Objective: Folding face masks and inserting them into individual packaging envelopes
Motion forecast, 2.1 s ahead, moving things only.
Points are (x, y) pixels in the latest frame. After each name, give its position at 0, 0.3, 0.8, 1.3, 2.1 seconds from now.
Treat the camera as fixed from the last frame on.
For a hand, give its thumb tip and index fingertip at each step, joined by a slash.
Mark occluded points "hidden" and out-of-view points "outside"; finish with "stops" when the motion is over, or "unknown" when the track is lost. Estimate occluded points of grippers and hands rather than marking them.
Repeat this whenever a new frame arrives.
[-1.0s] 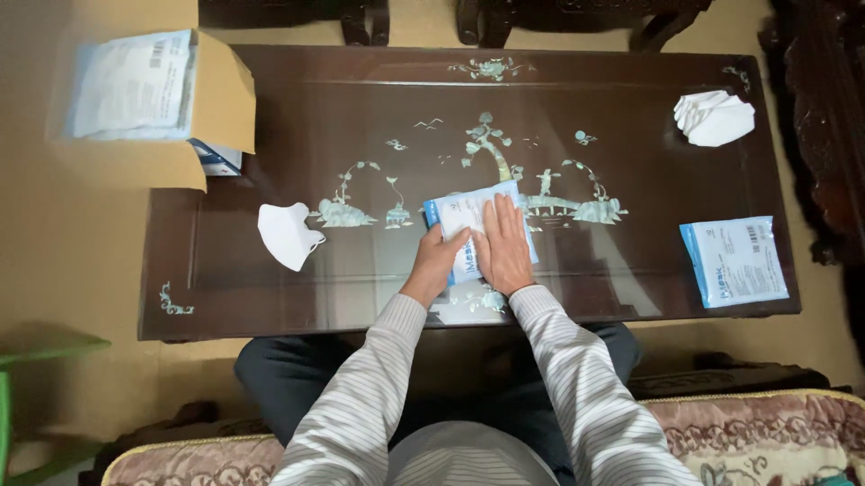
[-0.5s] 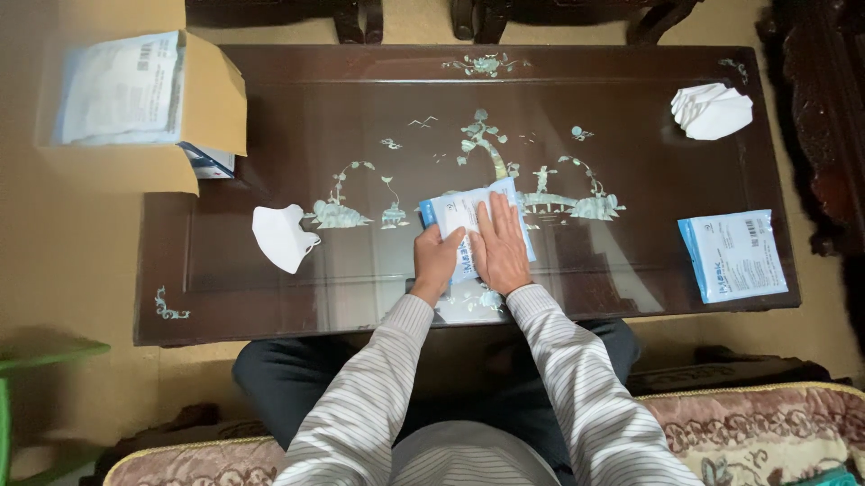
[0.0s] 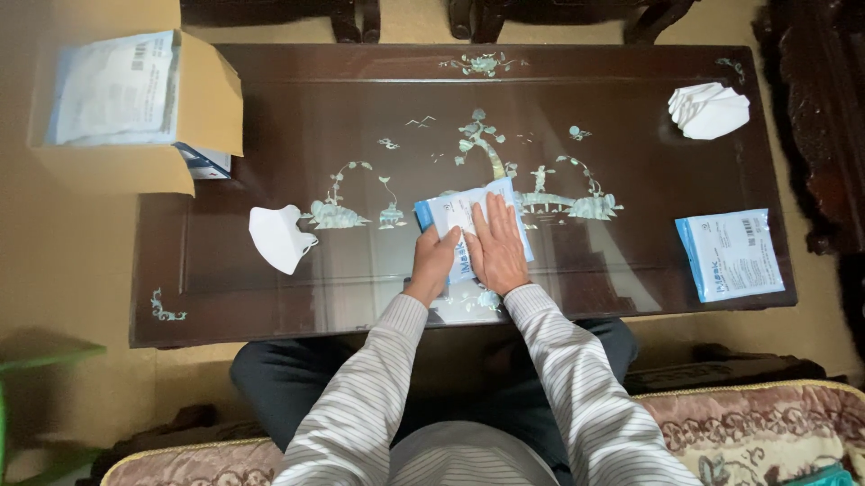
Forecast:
blue and white mask envelope: (473, 228) (474, 231) (522, 219) (561, 214) (561, 215)
white folded face mask: (278, 238) (278, 238) (278, 238) (278, 238) (293, 224)
left hand: (460, 223)/(457, 224) (437, 225)/(425, 223) (424, 229)/(418, 222) (364, 225)/(356, 222) (282, 226)/(274, 225)
right hand: (467, 235)/(473, 204) (460, 235)/(471, 204) (518, 225)/(525, 200) (543, 212)/(557, 189) (544, 214)/(572, 190)

